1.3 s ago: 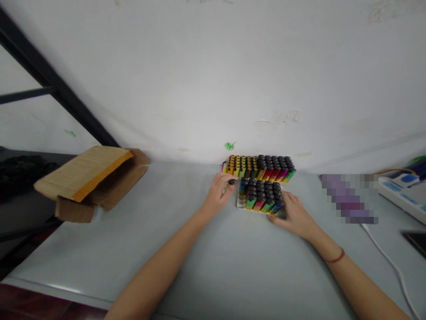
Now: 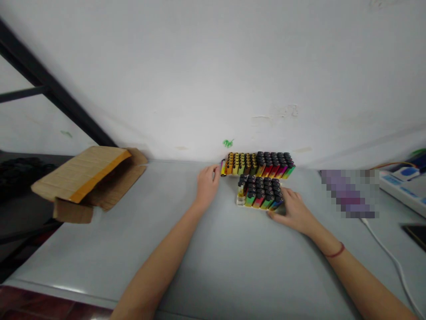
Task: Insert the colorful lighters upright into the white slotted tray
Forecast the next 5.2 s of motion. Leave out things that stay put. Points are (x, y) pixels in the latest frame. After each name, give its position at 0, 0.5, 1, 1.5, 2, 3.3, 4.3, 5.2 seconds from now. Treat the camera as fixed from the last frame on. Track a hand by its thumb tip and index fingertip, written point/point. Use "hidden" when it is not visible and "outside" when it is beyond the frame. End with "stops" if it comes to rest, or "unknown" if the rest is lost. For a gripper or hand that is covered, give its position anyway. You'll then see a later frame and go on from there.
silver and gold lighter: (223, 168) (223, 166) (223, 165) (216, 170) (216, 177) (211, 178) (232, 184) (241, 192)
left hand: (219, 169)/(222, 170) (224, 164)/(223, 169) (224, 164)/(224, 171) (220, 167)/(217, 168) (223, 169)/(220, 174) (202, 164)/(210, 182) (237, 186)/(237, 184) (221, 171)/(224, 167)

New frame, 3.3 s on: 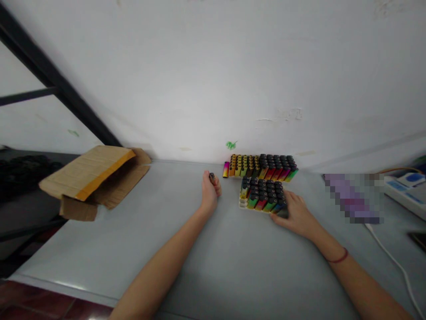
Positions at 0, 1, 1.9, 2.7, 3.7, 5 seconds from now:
silver and gold lighter: (213, 180) (234, 186) (243, 194) (243, 194) hidden hidden
magenta and gold lighter: (226, 170) (226, 170) (226, 170) (223, 170) (231, 193) (216, 193)
left hand: (205, 165)/(212, 184) (239, 188)/(239, 186) (224, 172)/(227, 169) (220, 173)/(222, 166) (237, 182)/(237, 189) (213, 181)/(217, 191)

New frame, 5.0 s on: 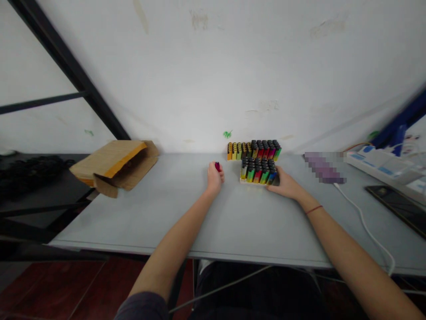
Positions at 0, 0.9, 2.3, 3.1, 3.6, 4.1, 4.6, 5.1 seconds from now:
white slotted tray of lighters: (259, 172) (259, 172) (299, 164) (301, 153) (292, 151) stops
magenta and gold lighter: (218, 168) (244, 173) hidden hidden hidden hidden hidden hidden
left hand: (214, 162)/(218, 169) (245, 173)/(246, 169) (239, 174)/(243, 169) (281, 185)/(284, 180) (262, 184)/(266, 182) (228, 171)/(232, 169) (228, 172)/(227, 166) (228, 172)/(227, 166)
right hand: (265, 186)/(266, 166) (261, 186)/(264, 166) (291, 175)/(313, 158) (294, 163)/(310, 152) (284, 159)/(297, 146) (279, 172)/(281, 172) stops

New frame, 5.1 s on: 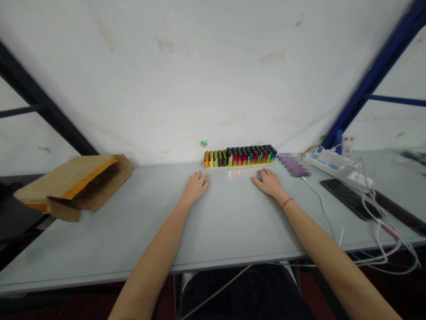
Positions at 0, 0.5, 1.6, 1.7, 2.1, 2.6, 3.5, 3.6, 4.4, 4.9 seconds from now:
white slotted tray of lighters: (264, 156) (264, 156) (273, 167) (268, 170) (242, 187) (232, 186) stops
bunch of colorful lighters: hidden hidden hidden hidden hidden (216, 184) (212, 182) (213, 182) (200, 171) (196, 168)
left hand: (207, 181)/(207, 175) (207, 181)/(207, 175) (207, 181)/(207, 176) (210, 182)/(209, 176) (232, 203)/(229, 175) (223, 195)/(223, 177) (220, 187)/(217, 176) (220, 188)/(217, 179) (203, 169)/(199, 167) (199, 168)/(192, 166)
right hand: (253, 178)/(257, 174) (270, 164)/(273, 158) (269, 178)/(280, 169) unknown

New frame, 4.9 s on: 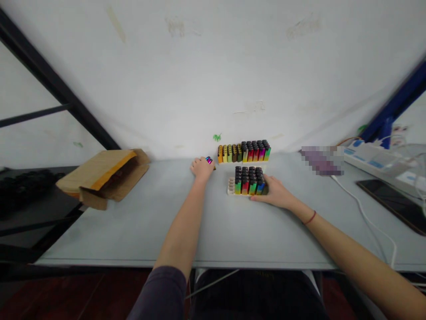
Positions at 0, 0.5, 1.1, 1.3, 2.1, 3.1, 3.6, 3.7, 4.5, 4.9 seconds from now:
left hand: (213, 162)/(206, 160) (206, 160)/(201, 159) (212, 175)/(206, 162) (214, 170)/(208, 159) (215, 166)/(217, 162) (203, 166)/(206, 161) (209, 167)/(208, 159) (212, 167)/(211, 161) (245, 190)/(243, 168) (243, 188)/(241, 166)

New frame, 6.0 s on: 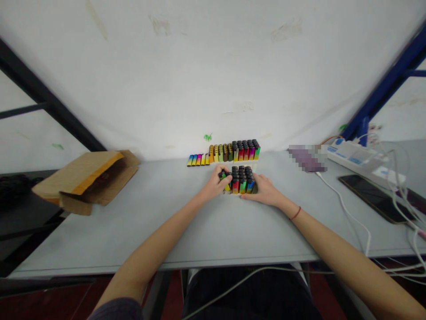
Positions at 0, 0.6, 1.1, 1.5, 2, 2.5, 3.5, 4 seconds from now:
bunch of colorful lighters: (225, 179) (223, 179) (202, 165) (200, 173) stops
left hand: (231, 177)/(228, 174) (232, 181)/(227, 174) (208, 159)/(205, 162) (204, 169)/(196, 168) (197, 171)/(196, 166) unknown

